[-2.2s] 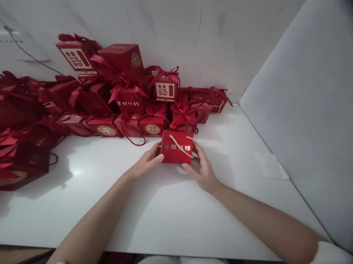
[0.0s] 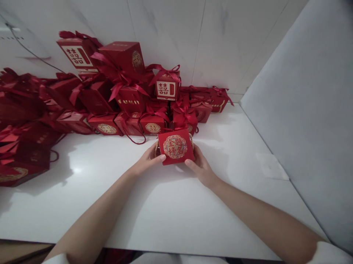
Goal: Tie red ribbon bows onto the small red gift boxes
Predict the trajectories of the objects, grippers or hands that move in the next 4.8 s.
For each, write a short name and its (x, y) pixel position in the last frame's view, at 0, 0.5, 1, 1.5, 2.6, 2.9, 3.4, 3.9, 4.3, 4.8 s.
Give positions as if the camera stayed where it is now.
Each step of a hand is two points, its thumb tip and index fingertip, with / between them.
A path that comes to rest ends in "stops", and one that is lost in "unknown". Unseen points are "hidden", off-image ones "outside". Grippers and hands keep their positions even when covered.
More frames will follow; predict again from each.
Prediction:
red gift box with gold rope handle: (176, 147) (176, 146) (176, 146) (176, 147) (176, 146) (177, 146) (186, 153) (180, 152) (176, 157) (176, 155)
left hand: (166, 155)/(169, 138) (166, 156)/(169, 137) (166, 156)/(169, 137) (166, 156)/(170, 138) (166, 156)/(169, 138) (166, 156)/(170, 139) (172, 172)/(167, 159) (165, 159)/(164, 150) (159, 163)/(167, 139) (159, 153)/(165, 137)
right hand: (185, 160)/(187, 140) (186, 159)/(187, 140) (185, 159)/(187, 140) (186, 159)/(187, 140) (185, 159)/(187, 140) (186, 159)/(187, 140) (205, 149)/(193, 139) (206, 148)/(194, 142) (202, 146)/(197, 143) (202, 145)/(194, 146)

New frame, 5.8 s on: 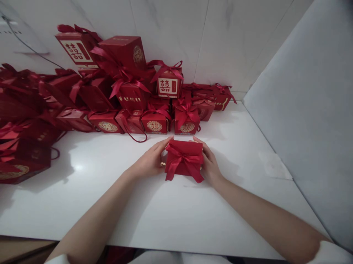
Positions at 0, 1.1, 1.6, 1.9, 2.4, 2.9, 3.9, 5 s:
red gift box with gold rope handle: (184, 158) (178, 143) (178, 144) (179, 139) (179, 139) (179, 140) (178, 146) (179, 150)
left hand: (171, 170)/(174, 138) (165, 153)/(174, 145) (165, 154)/(174, 146) (162, 145)/(169, 156) (162, 144)/(170, 156) (163, 145)/(168, 157) (169, 156)/(175, 149) (172, 170)/(168, 132)
right hand: (197, 148)/(194, 139) (195, 150)/(189, 139) (196, 149)/(190, 140) (195, 150)/(194, 138) (195, 150)/(190, 144) (195, 149)/(190, 146) (194, 150)/(190, 146) (191, 152)/(196, 138)

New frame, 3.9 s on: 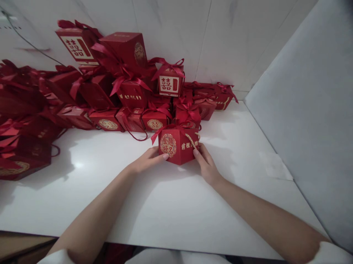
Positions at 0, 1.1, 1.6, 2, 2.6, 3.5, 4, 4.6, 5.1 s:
red gift box with gold rope handle: (178, 144) (180, 149) (166, 145) (168, 148) (171, 152) (168, 136) (170, 139) (174, 143) (177, 150)
left hand: (169, 154)/(176, 148) (172, 169)/(169, 131) (154, 141)/(146, 124) (143, 140)/(153, 123) (167, 168)/(167, 135) (156, 139)/(169, 136) (154, 141)/(183, 151) (169, 154)/(168, 137) (175, 167)/(169, 135)
right hand: (195, 149)/(191, 145) (191, 151)/(196, 137) (193, 152)/(192, 143) (193, 153)/(193, 143) (192, 154)/(189, 142) (195, 153)/(189, 137) unknown

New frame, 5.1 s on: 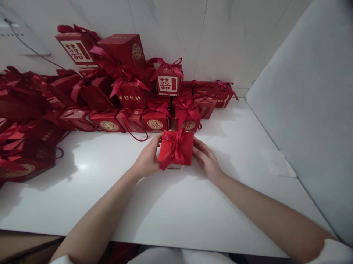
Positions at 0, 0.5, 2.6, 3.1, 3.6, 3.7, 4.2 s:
red gift box with gold rope handle: (176, 149) (176, 157) hidden hidden hidden hidden hidden
left hand: (176, 166)/(169, 135) (158, 166)/(158, 129) unknown
right hand: (193, 148)/(190, 137) (191, 150)/(192, 139) (186, 158)/(185, 151) (173, 158)/(169, 154) (145, 145)/(148, 146) (149, 145)/(150, 146) (199, 145)/(197, 142)

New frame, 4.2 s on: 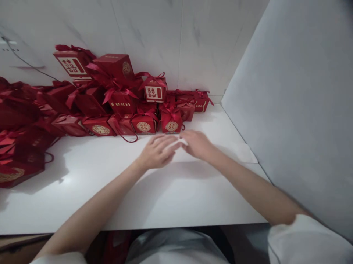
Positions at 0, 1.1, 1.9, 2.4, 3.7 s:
white tissue: (244, 153) (258, 185) (259, 166) (252, 157) hidden
left hand: (173, 155)/(181, 148) (161, 144)/(165, 143) stops
right hand: (181, 142)/(180, 141) (256, 195)/(259, 179) (255, 176)/(254, 166) (245, 166)/(247, 154) (225, 137)/(233, 132)

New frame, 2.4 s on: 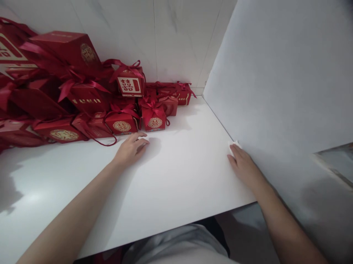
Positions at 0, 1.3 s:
right hand: (229, 156)/(229, 145) (209, 131)/(215, 125)

